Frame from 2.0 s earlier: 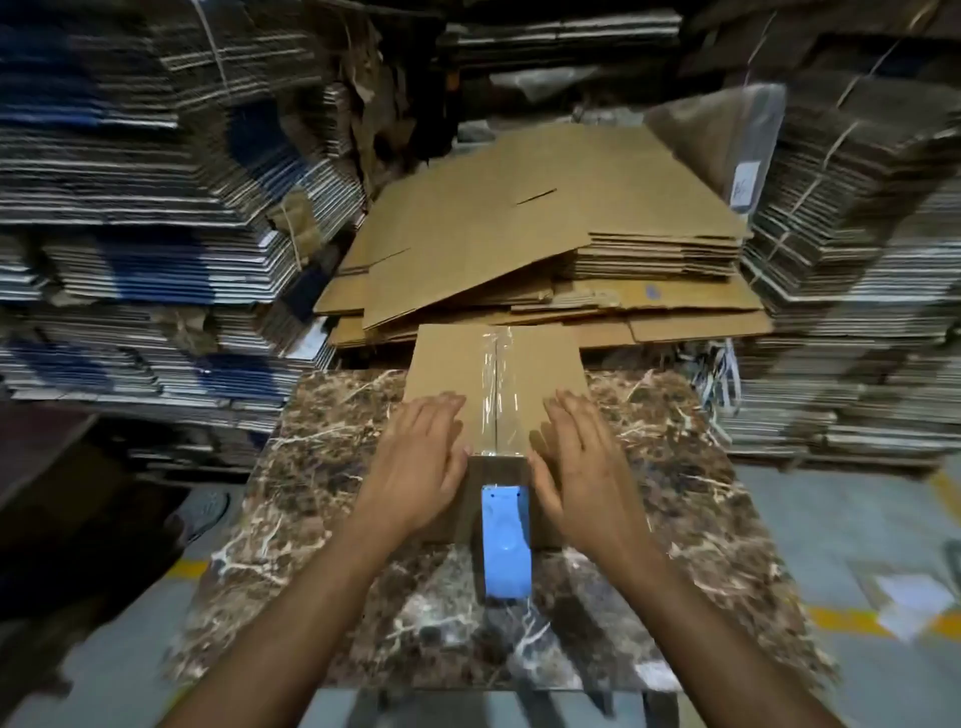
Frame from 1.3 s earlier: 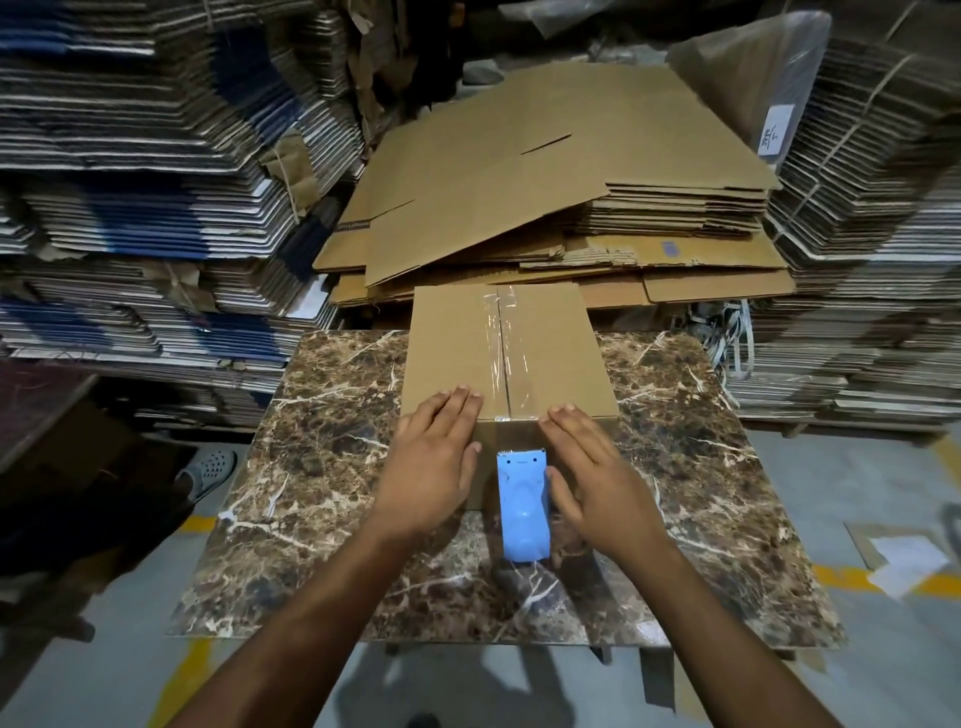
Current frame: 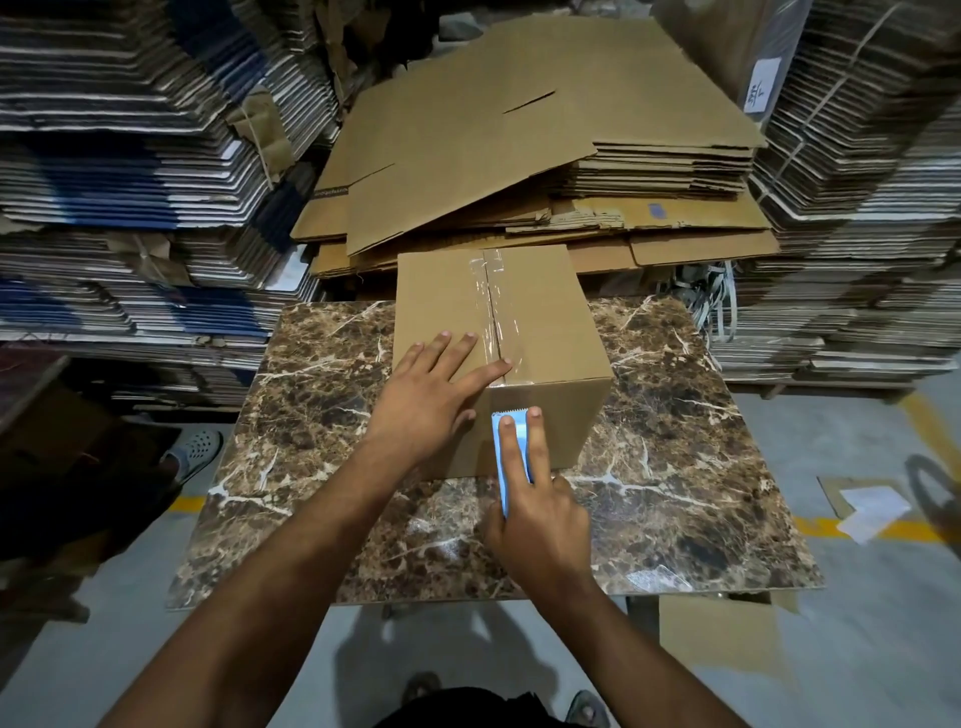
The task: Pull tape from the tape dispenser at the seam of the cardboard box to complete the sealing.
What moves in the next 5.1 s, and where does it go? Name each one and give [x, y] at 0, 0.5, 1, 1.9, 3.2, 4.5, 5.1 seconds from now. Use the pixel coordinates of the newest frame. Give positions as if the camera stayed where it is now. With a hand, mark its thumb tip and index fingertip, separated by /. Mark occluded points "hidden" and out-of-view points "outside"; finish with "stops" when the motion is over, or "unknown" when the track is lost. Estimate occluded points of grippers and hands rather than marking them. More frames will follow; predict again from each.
blue tape dispenser with clear tape roll: [514, 458] [518, 471] [519, 456] [523, 481] [512, 464] [568, 466] [568, 475]
left hand: [475, 407]/[505, 350] [476, 410]/[506, 352] [475, 405]/[505, 346] [476, 410]/[506, 351] [503, 401]/[506, 347] [537, 397]/[498, 358] [524, 419]/[497, 352]
right hand: [495, 506]/[514, 420] [496, 507]/[517, 433] [499, 476]/[508, 425] [494, 512]/[513, 452] [495, 468]/[504, 437] [543, 463]/[556, 427] [538, 470]/[555, 431]

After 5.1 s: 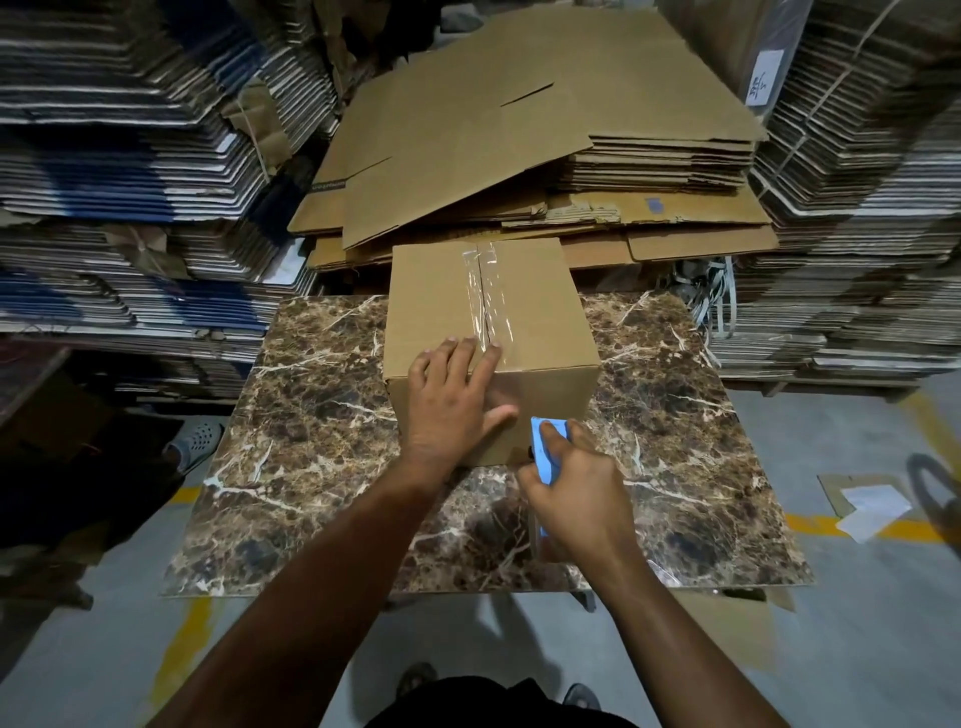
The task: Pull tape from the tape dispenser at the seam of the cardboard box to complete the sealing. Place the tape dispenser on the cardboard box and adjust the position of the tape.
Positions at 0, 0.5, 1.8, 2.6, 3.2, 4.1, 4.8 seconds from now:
blue tape dispenser with clear tape roll: [550, 468] [542, 465] [474, 344] [486, 295] [475, 294] [481, 307] [481, 308]
left hand: [512, 413]/[486, 346] [505, 394]/[483, 346] [412, 381]/[417, 364] [461, 334]/[470, 336] [451, 317]/[465, 302] [441, 359]/[445, 341] [471, 368]/[467, 342]
right hand: [523, 463]/[541, 425] [518, 465]/[536, 420] [475, 311]/[491, 272] [504, 300]/[521, 250] [501, 337]/[497, 298] [501, 371]/[509, 344] [500, 352]/[499, 346]

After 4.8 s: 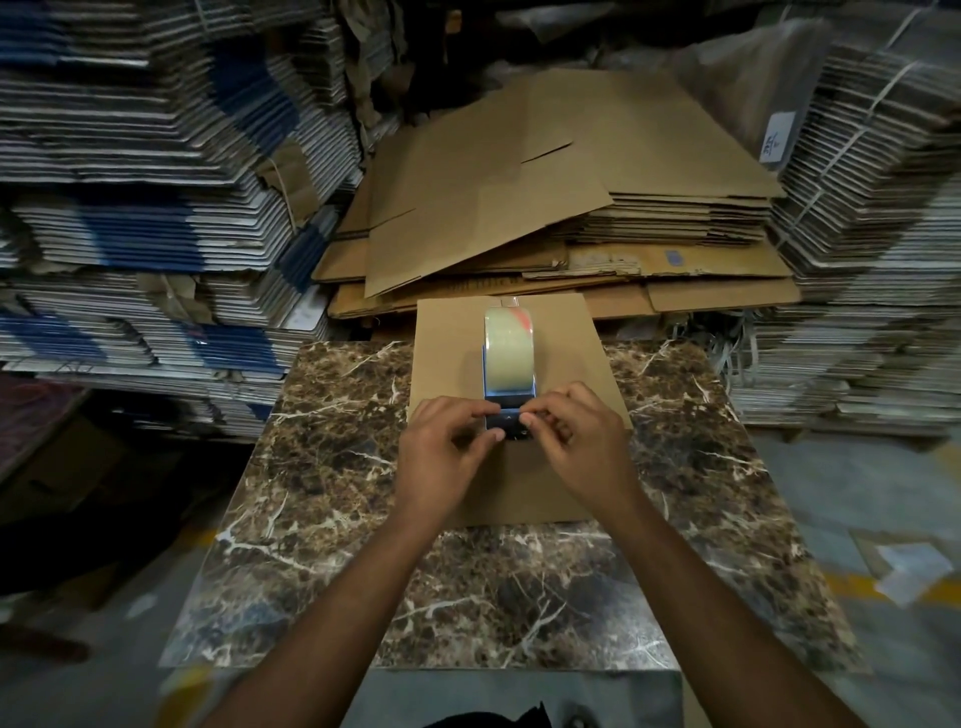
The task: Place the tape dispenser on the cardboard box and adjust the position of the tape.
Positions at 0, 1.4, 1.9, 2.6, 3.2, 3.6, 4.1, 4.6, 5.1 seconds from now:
left hand: [500, 433]/[497, 407] [487, 428]/[495, 423] [489, 437]/[493, 420] [509, 443]/[503, 423] [504, 440]/[498, 434] [500, 439]/[501, 443] [503, 443]/[501, 437] [500, 446]/[490, 412] [502, 440]/[502, 429]
right hand: [530, 416]/[529, 410] [524, 424]/[525, 428] [528, 426]/[526, 426] [523, 427]/[528, 427] [523, 438]/[529, 434] [524, 447]/[531, 443] [538, 443]/[531, 422] [544, 434]/[540, 424] [541, 435]/[537, 425]

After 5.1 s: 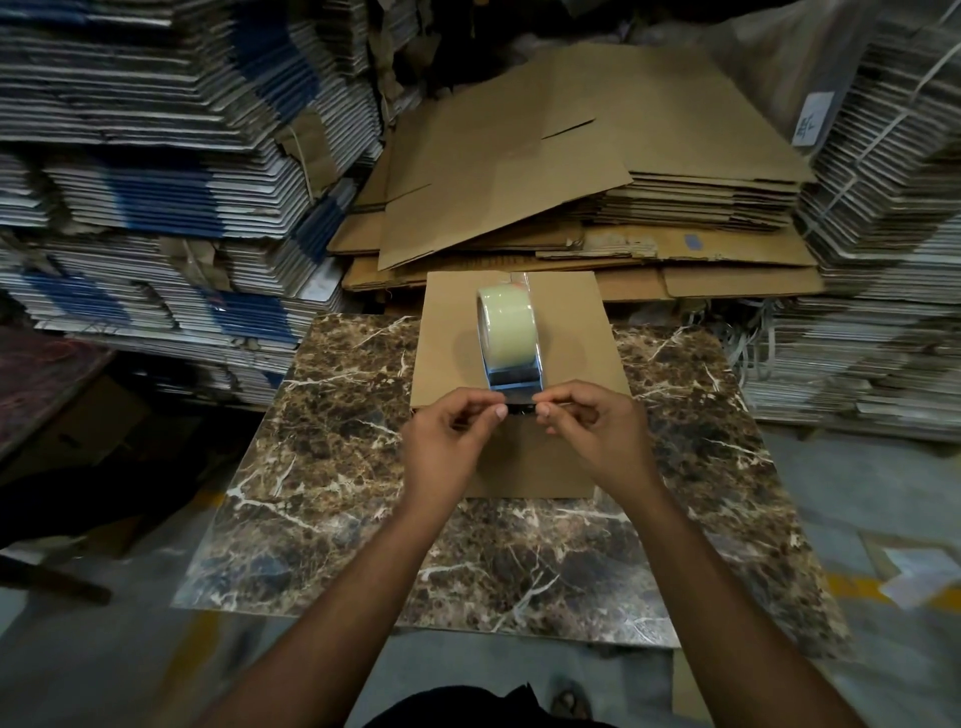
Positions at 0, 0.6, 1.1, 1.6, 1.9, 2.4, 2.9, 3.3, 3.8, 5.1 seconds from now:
blue tape dispenser with clear tape roll: [510, 347] [510, 346] [510, 346] [511, 346] [510, 347] [512, 347] [514, 345] [513, 345] [513, 348] [317, 441]
left hand: [500, 409]/[500, 399] [499, 404]/[498, 403] [505, 410]/[502, 403] [508, 399]/[482, 398] [510, 412]/[483, 401] [514, 406]/[484, 394] [521, 412]/[487, 392] [504, 413]/[478, 393] [468, 370]/[476, 349] [288, 487]/[312, 443]
right hand: [540, 407]/[535, 396] [542, 402]/[542, 402] [535, 399]/[547, 401] [535, 405]/[564, 395] [536, 394]/[560, 387] [531, 396]/[553, 384] [527, 409]/[546, 381] [529, 411]/[555, 386] [547, 336]/[540, 339] [310, 486]/[321, 441]

